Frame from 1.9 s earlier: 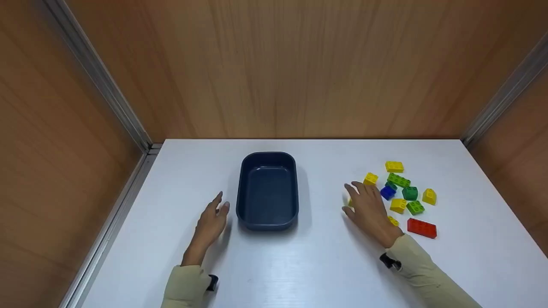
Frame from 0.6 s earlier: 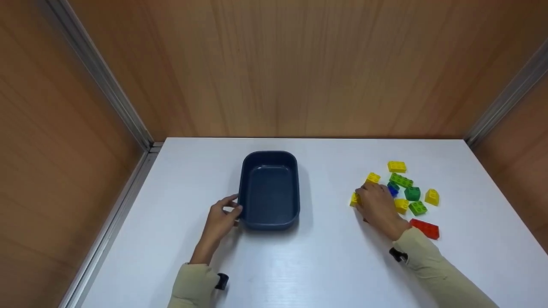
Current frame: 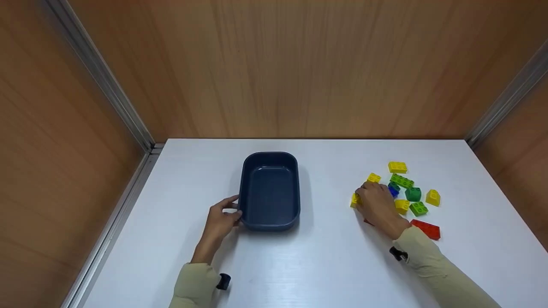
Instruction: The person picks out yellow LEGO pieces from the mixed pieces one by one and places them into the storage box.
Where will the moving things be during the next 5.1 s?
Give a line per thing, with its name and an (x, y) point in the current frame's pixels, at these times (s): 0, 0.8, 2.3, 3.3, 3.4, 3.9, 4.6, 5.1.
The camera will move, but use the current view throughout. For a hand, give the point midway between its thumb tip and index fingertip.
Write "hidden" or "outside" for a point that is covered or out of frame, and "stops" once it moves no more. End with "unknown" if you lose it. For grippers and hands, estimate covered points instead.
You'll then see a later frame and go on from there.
yellow square LEGO brick: (355, 200) (348, 197) (319, 186) (299, 183) (298, 185) (283, 188) (269, 193) (263, 194)
right hand: (353, 199) (344, 196) (315, 186) (296, 182) (294, 182) (280, 186) (266, 190) (261, 191)

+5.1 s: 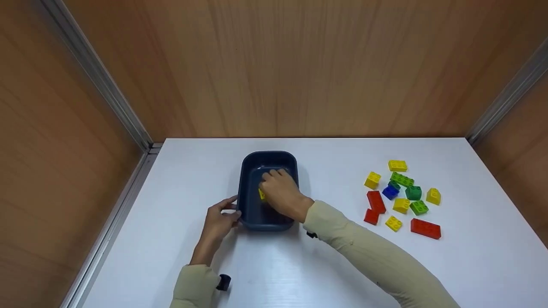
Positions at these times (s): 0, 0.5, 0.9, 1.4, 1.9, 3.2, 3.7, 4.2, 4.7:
yellow square LEGO brick: (262, 194) (257, 204) (256, 211) stops
right hand: (260, 191) (253, 200) (251, 208) (250, 210) (252, 207) (285, 194) (305, 188) (323, 186) (338, 183)

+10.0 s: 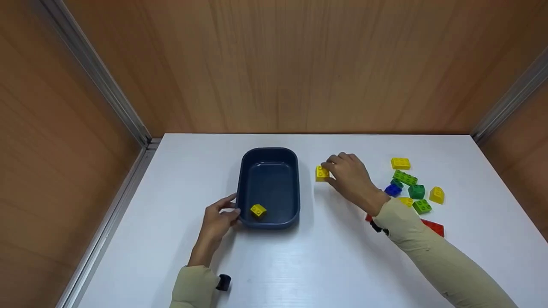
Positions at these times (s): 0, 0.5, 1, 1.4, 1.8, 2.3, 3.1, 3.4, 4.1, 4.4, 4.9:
yellow square LEGO brick: (322, 174) (303, 171) (288, 175) (277, 180) (270, 181) (263, 183) (259, 188) (259, 190) stops
right hand: (318, 173) (299, 171) (286, 174) (275, 177) (268, 177) (262, 178) (259, 183) (257, 185) (258, 189) (261, 186) (270, 181)

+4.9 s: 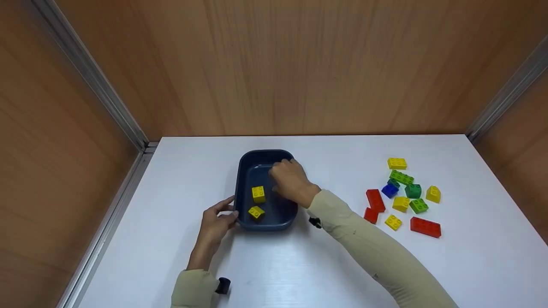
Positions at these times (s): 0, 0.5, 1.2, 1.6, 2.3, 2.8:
right hand: (268, 183) (282, 180) (306, 181) (318, 183) (342, 186) (362, 192)

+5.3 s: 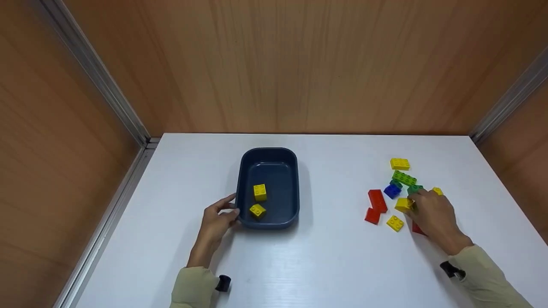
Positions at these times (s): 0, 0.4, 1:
yellow square LEGO brick: (403, 204) (403, 202) (395, 193)
right hand: (405, 207) (403, 204) (396, 195)

